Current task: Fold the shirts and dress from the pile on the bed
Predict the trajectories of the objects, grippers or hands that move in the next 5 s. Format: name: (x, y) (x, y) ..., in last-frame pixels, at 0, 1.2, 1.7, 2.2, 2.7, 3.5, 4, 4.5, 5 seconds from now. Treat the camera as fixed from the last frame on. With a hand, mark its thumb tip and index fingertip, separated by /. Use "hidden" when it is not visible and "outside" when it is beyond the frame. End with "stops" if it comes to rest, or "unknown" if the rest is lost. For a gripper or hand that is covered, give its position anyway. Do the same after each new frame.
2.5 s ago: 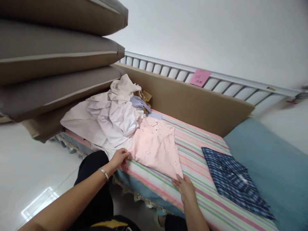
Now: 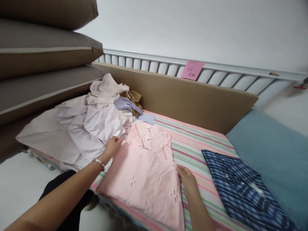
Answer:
pink embroidered dress: (145, 172) (147, 169) (146, 168) (145, 164) (144, 166) (143, 180) (144, 180) (143, 179) (140, 181)
left hand: (124, 139)/(121, 143) (142, 169)/(144, 157) (134, 161)/(136, 151) unknown
right hand: (177, 166)/(176, 164) (160, 168)/(162, 159) (166, 167)/(168, 159) (170, 136)/(172, 137) unknown

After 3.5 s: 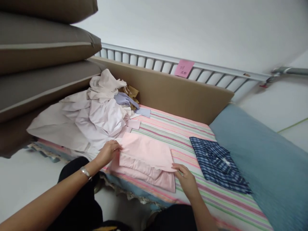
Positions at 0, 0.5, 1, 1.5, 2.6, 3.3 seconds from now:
left hand: (119, 149)/(123, 151) (120, 158)/(119, 159) (124, 162)/(120, 168) (121, 152)/(121, 152) (139, 149)/(137, 140) (118, 159)/(119, 151)
right hand: (174, 170)/(171, 168) (164, 175)/(164, 176) (157, 173)/(160, 182) (170, 172)/(168, 174) (154, 165)/(158, 156) (161, 179)/(162, 170)

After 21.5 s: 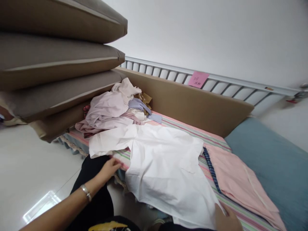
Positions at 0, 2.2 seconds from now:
white shirt: (166, 170) (160, 167)
left hand: (122, 163)/(121, 163) (127, 147)/(126, 145)
right hand: (219, 203)/(222, 205) (228, 220)/(229, 222)

